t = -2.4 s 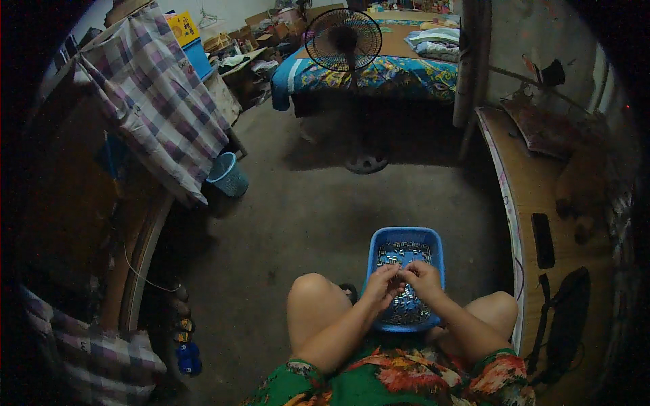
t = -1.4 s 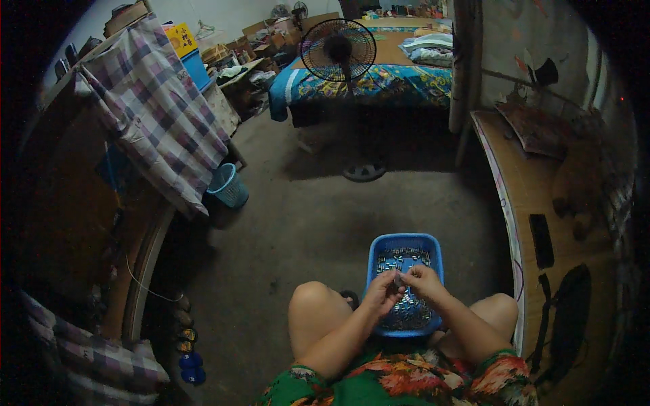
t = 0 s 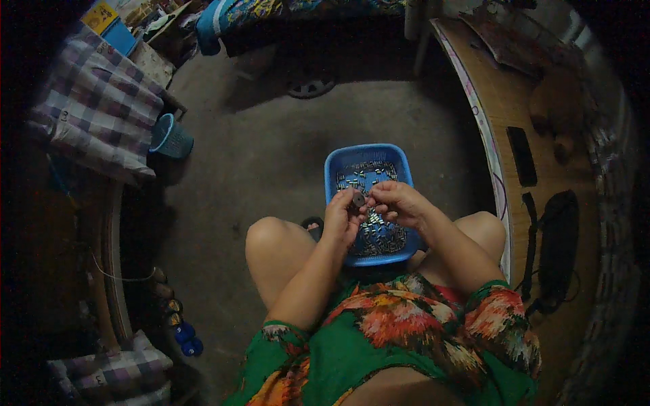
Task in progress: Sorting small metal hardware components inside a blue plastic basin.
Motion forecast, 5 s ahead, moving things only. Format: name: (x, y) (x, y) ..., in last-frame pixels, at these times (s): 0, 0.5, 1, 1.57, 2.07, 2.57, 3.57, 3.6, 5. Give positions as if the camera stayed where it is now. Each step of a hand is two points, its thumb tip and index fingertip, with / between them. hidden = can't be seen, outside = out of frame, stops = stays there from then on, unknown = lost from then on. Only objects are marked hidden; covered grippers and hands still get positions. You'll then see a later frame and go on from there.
right hand: (376, 191)/(374, 195) (375, 194)/(371, 192) (369, 197)/(370, 197) (368, 200)/(369, 199) (377, 189)/(374, 188) (375, 194)/(369, 194) (368, 201)/(369, 199) stops

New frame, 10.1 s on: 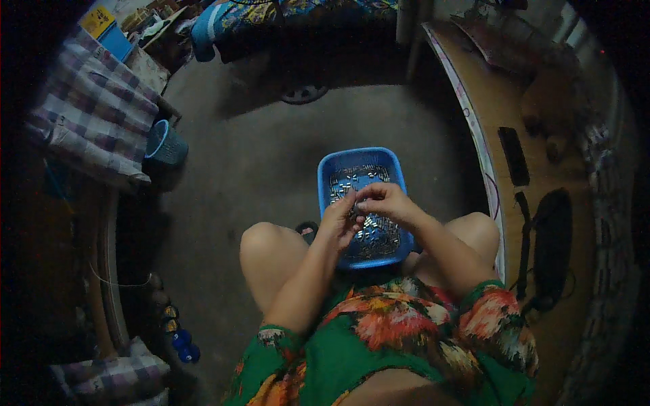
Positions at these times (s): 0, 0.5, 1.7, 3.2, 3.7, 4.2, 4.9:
small round gray metal part: (354, 207) (351, 200) (357, 205) (339, 197) (348, 199) (355, 198) (362, 203)
left hand: (350, 191)/(360, 200) (342, 191)/(349, 196) (348, 194)/(356, 201) (330, 185)/(344, 194) (338, 188)/(352, 197) (345, 186)/(356, 194) (354, 193)/(362, 197)
right hand: (362, 205)/(359, 197) (369, 194)/(364, 193) (363, 201)/(363, 199) (380, 189)/(373, 187) (375, 181)/(373, 181) (366, 192)/(366, 192) (370, 202)/(370, 200)

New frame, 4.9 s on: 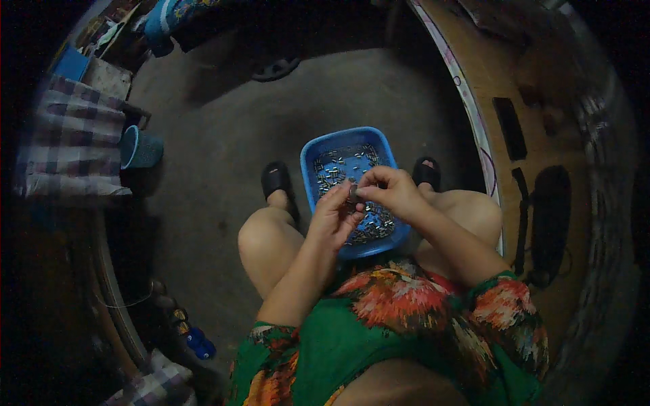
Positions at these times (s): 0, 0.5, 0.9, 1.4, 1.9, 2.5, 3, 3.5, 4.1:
small round gray metal part: (353, 194) (349, 194) (349, 194) (350, 195) (347, 192) (347, 190) (347, 191) (347, 190) (338, 190)
left hand: (343, 184)/(353, 187) (336, 186)/(348, 187) (336, 185)/(352, 187) (337, 184)/(352, 188) (335, 183)/(348, 187) (334, 182)/(345, 183) (336, 182)/(346, 184) (337, 182)/(346, 183) (326, 181)/(341, 186)

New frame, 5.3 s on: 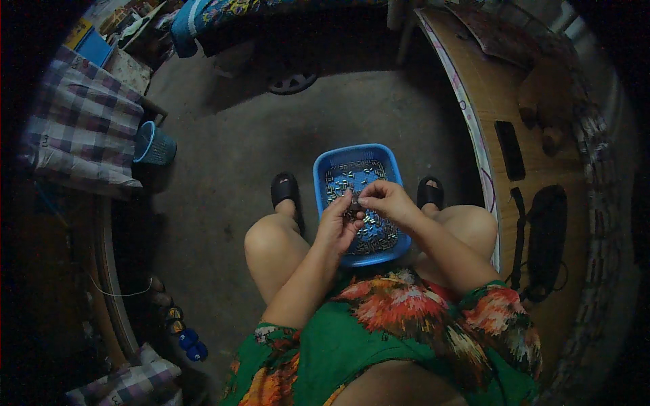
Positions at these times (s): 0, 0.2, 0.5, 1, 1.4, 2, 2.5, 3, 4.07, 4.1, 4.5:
right hand: (363, 201)/(362, 197) (363, 201)/(362, 199) (361, 201)/(361, 198) (361, 205)/(360, 198) (370, 195)/(366, 188) (367, 192)/(364, 191) (363, 198)/(360, 196) (362, 199)/(360, 195) (367, 195)/(365, 189) (368, 195)/(366, 188) (371, 188)/(367, 188)

